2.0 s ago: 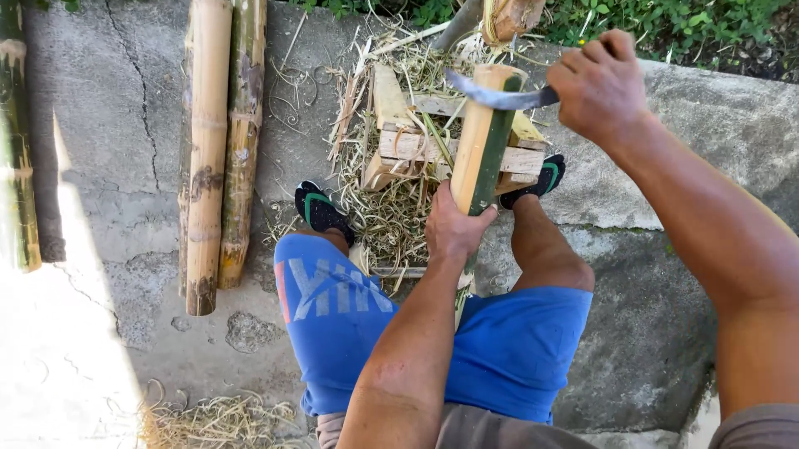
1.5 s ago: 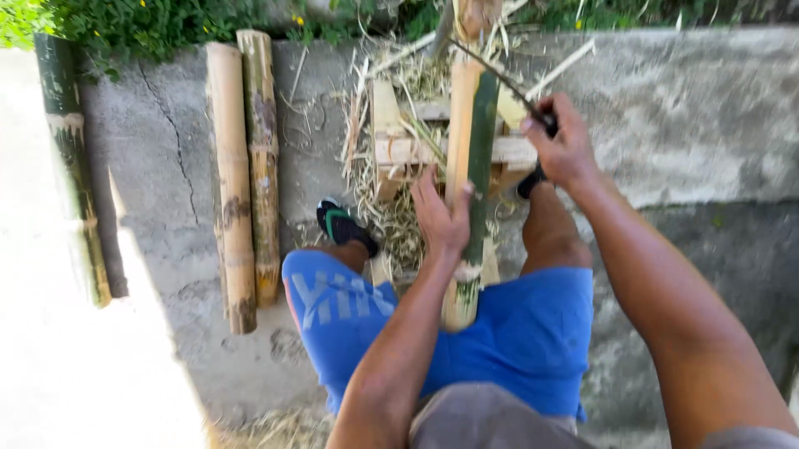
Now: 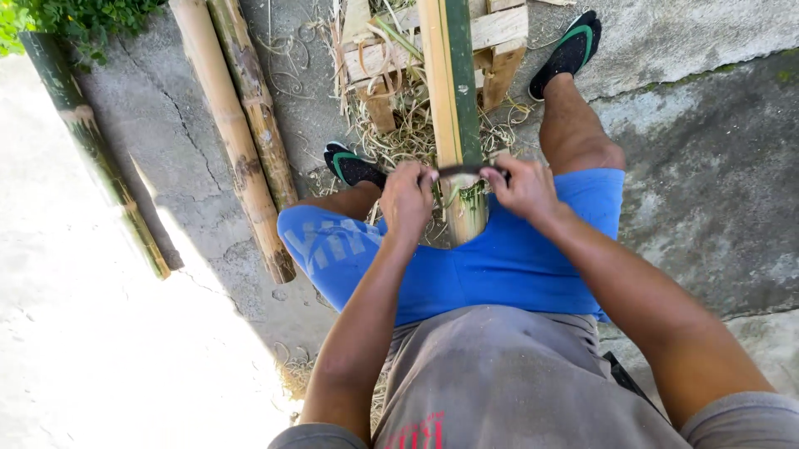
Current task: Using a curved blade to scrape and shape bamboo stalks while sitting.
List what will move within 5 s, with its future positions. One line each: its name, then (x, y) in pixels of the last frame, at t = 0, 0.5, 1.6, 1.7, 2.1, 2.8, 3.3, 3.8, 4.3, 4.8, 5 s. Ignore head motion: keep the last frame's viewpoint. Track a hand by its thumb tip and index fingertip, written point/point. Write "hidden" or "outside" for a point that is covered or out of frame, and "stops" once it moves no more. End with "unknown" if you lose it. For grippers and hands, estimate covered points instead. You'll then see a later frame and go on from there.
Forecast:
curved sickle blade: (479, 170) (459, 5) (460, 154) (464, 187) (449, 87) outside (464, 154) (463, 80) outside (453, 81) (460, 171)
left hand: (429, 172)/(426, 176) (400, 23)/(405, 30) (408, 158)/(408, 163) (411, 192)/(413, 195) (391, 92)/(393, 98) outside (410, 157)/(410, 162) (402, 89)/(403, 94) outside (394, 91)/(395, 99) (408, 176)/(410, 179)
right hand: (483, 168)/(498, 171) (472, 12)/(489, 27) (470, 150)/(487, 156) (473, 184)/(489, 188) (460, 84)/(478, 94) outside/(470, 6) (472, 154)/(491, 159) (476, 75)/(488, 79) outside (461, 83)/(480, 89) (468, 171)/(484, 172)

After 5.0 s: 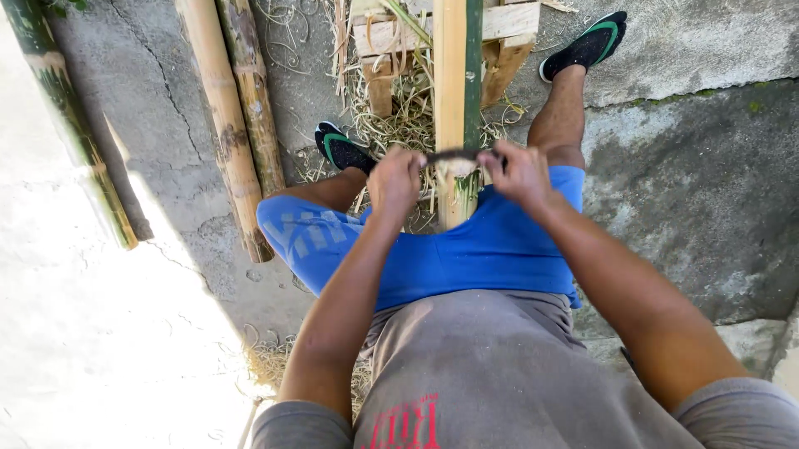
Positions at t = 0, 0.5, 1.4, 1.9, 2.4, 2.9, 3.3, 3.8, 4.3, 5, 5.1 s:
curved sickle blade: (471, 155) (462, 75) (466, 106) (464, 162) (466, 150) (461, 188) (457, 214) (456, 210) (449, 180) (454, 161) (454, 185)
left hand: (418, 156)/(419, 159) (412, 94)/(414, 96) (419, 113)/(414, 118) (416, 164)/(414, 166) (424, 148)/(418, 151) (417, 191)/(414, 192) (403, 197)/(386, 191) (404, 189)/(406, 194) (403, 169)/(403, 181) (403, 153)/(410, 164) (404, 162)/(410, 173)
right hand: (479, 154)/(494, 157) (470, 87)/(490, 92) (476, 114)/(496, 121) (473, 168)/(485, 172) (478, 154)/(491, 161) (474, 195)/(484, 191) (487, 212)/(477, 196) (483, 197)/(475, 191) (481, 173)/(475, 164) (481, 162)/(478, 152) (481, 173)/(476, 162)

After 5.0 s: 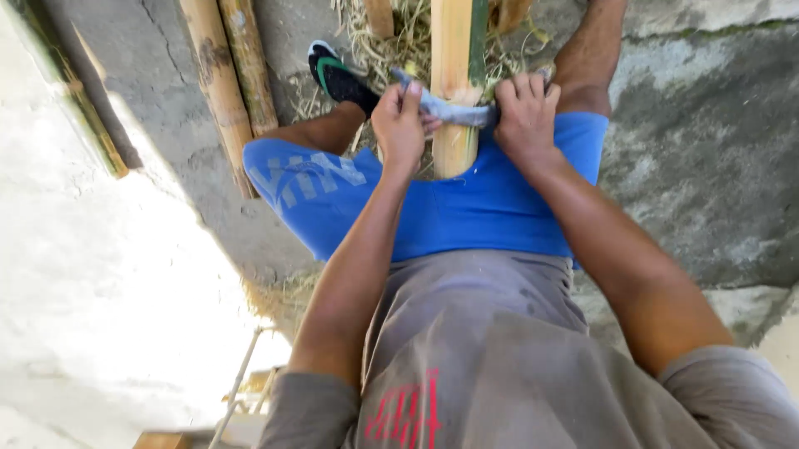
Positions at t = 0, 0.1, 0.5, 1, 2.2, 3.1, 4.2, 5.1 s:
curved sickle blade: (474, 116) (473, 144) (467, 146) (473, 159) (477, 131) (483, 133) (483, 132) (496, 116)
partly peeled green bamboo stalk: (458, 31) (458, 31) (458, 31) (458, 31) (453, 47) (458, 47) (456, 51) (460, 40)
left hand: (418, 104)/(424, 118) (418, 115)/(424, 128) (411, 116)/(417, 129) (415, 113)/(419, 125) (484, 199)/(436, 173) (475, 198)/(440, 165) (476, 193)/(441, 163) (434, 189)/(436, 186)
right hand: (506, 118)/(503, 106) (504, 131)/(500, 118) (500, 138)/(494, 123) (502, 142)/(498, 129) (500, 137)/(493, 123) (506, 131)/(505, 123) (508, 129)/(507, 119) (519, 140)/(515, 125)

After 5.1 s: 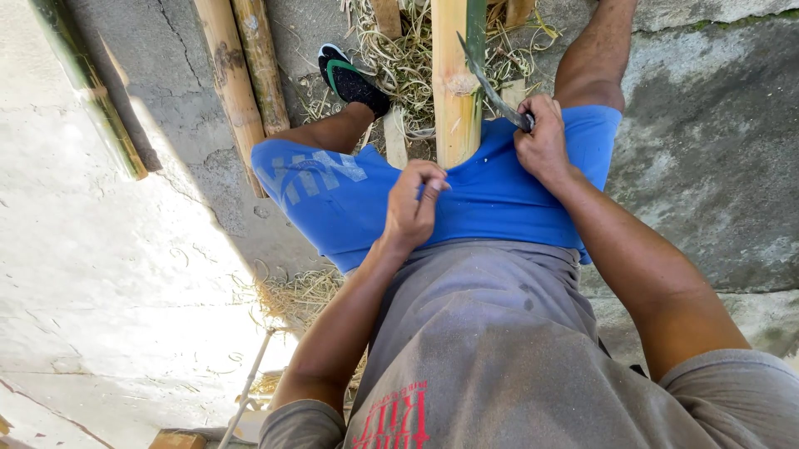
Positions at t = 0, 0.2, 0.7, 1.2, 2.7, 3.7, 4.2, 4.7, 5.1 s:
curved sickle blade: (502, 105) (497, 105) (491, 127) (484, 129) (475, 109) (470, 149) (474, 155) (471, 147) (475, 137)
partly peeled green bamboo stalk: (458, 27) (458, 27) (458, 27) (465, 27) (490, 15) stops
left hand: (436, 176)/(438, 173) (412, 131)/(394, 95) (442, 190)/(442, 193) (496, 175)/(442, 133) (422, 92)/(431, 108) (439, 130)/(440, 143) (441, 122)/(444, 128) (425, 127)/(432, 144) (427, 118)/(438, 133)
right hand: (526, 129)/(522, 114) (524, 129)/(522, 113) (520, 131)/(514, 119) (515, 126)/(507, 112) (499, 102)/(499, 95) (498, 150)/(494, 131) (500, 149)/(491, 118) (504, 145)/(497, 121) (507, 132)/(501, 118)

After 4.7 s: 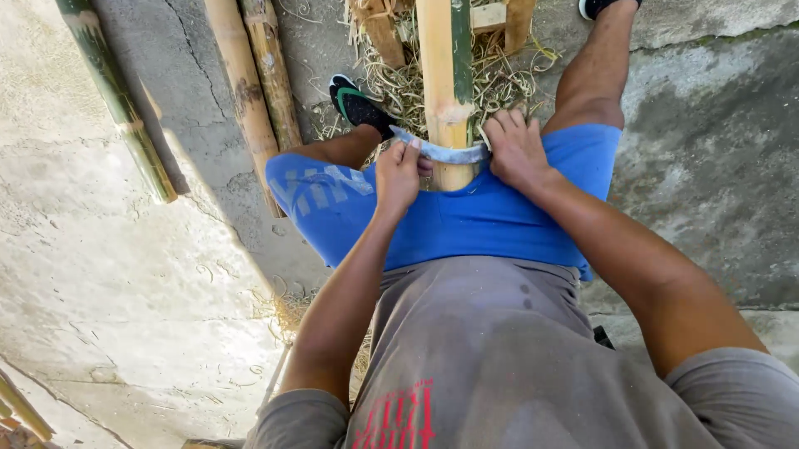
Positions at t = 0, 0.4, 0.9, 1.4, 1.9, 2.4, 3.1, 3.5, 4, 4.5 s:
curved sickle blade: (464, 155) (469, 145) (468, 117) (475, 136) (496, 110) (552, 39) outside outside outside outside
partly peeled green bamboo stalk: (444, 44) (444, 44) (444, 44) (444, 44) (444, 44) (461, 23) (465, 23) (470, 21) (501, 1) (501, 1)
left hand: (417, 136)/(426, 153) (420, 128)/(432, 142) (422, 103)/(430, 120) (431, 114)/(435, 129) (415, 101)/(426, 104) (491, 147)/(439, 122) (478, 159)/(459, 124) (477, 167)/(473, 132) outside outside
right hand: (498, 152)/(489, 129) (500, 139)/(493, 126) (500, 113)/(495, 100) (504, 128)/(500, 112) (521, 120)/(520, 102) (532, 97)/(537, 76) (551, 46)/(552, 29) (554, 24)/(552, 10) outside outside

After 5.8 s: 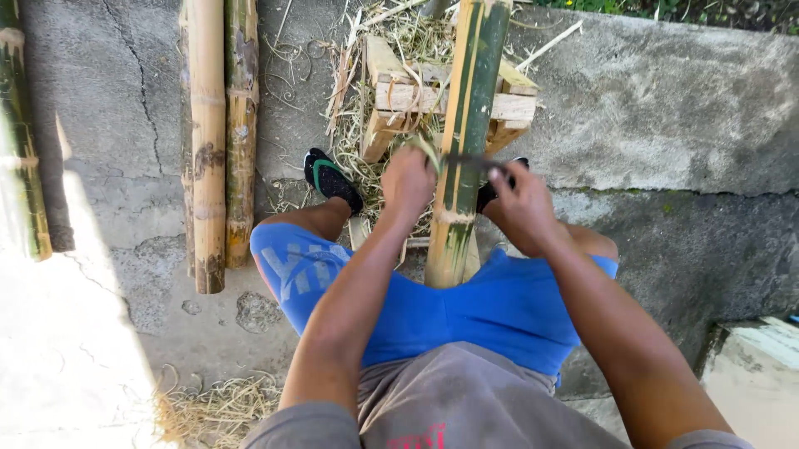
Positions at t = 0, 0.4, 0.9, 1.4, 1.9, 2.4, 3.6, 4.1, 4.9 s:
curved sickle blade: (481, 162) (498, 9) (486, 66) (465, 235) (484, 8) (480, 77) (480, 27) (468, 242) (482, 7)
left hand: (434, 155)/(426, 159) outside (434, 52)/(438, 61) (417, 226)/(421, 224) (437, 5)/(438, 12) (435, 67)/(428, 81) (426, 21)/(423, 28) (422, 237)/(424, 236) (424, 1)/(426, 11)
right hand: (492, 174)/(501, 175) (514, 24)/(520, 39) (504, 76)/(512, 89) (481, 234)/(486, 234) (502, 23)/(514, 36) (497, 92)/(511, 103) (498, 38)/(509, 51) (484, 244)/(494, 243) (494, 21)/(503, 36)

